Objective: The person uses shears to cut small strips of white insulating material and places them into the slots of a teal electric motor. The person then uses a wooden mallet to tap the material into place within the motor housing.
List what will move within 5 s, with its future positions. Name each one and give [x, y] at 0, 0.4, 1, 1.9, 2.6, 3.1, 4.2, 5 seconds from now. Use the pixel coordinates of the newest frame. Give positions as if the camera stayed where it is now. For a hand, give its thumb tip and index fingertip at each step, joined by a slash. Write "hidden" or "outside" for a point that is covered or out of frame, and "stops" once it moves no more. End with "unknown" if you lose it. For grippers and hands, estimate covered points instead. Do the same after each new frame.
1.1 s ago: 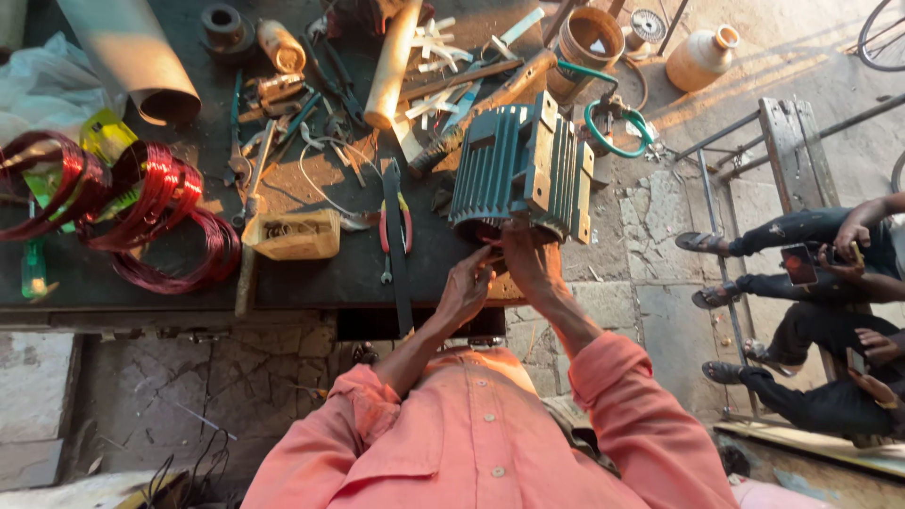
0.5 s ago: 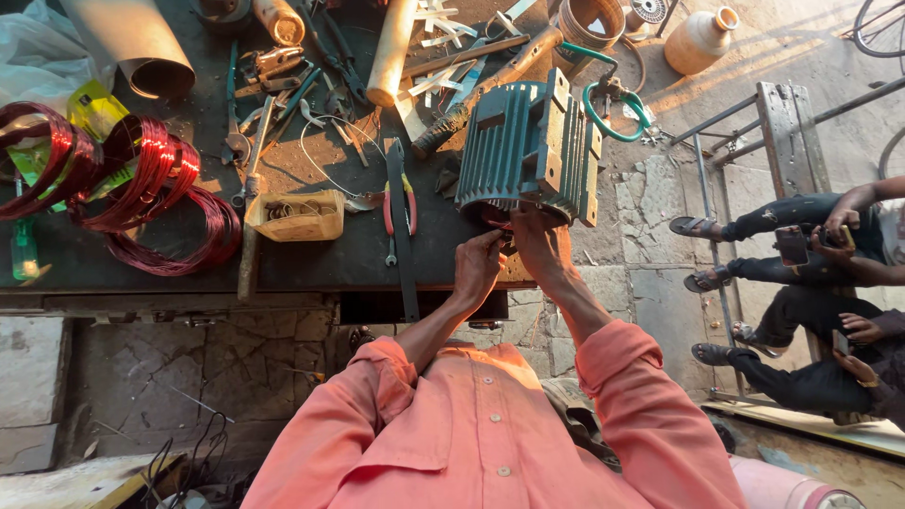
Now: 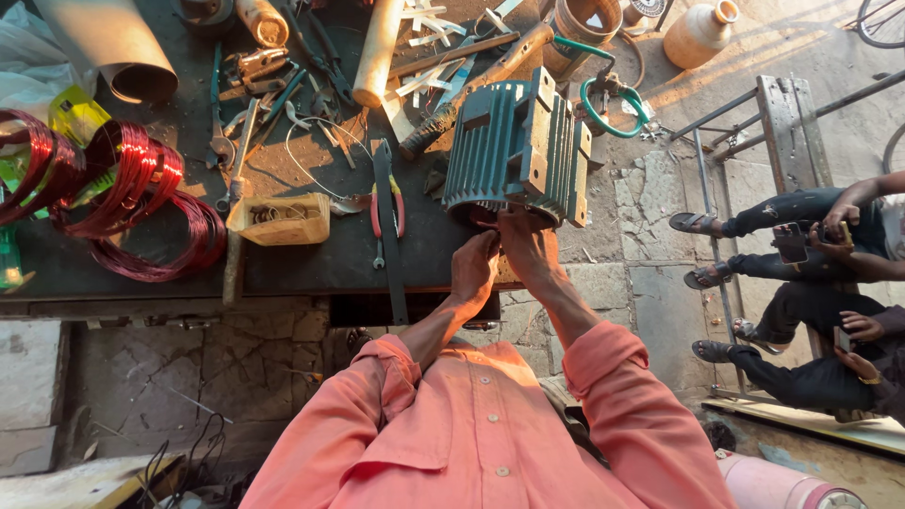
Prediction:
thin white string: hidden hidden [505, 248] [510, 248] [509, 250] [505, 273] hidden hidden
left hand: [501, 239]/[499, 228] [498, 240]/[495, 230] [487, 230]/[484, 225] [484, 224]/[483, 218] [490, 218]/[487, 216] [469, 245]/[491, 216] [473, 240]/[490, 221] [453, 251]/[458, 213]
right hand: [498, 219]/[497, 206] [493, 220]/[497, 215] [477, 272]/[464, 272] [493, 251]/[492, 246] [487, 252]/[487, 258] [499, 332]/[506, 310] [502, 215]/[530, 217] [471, 226]/[479, 217]

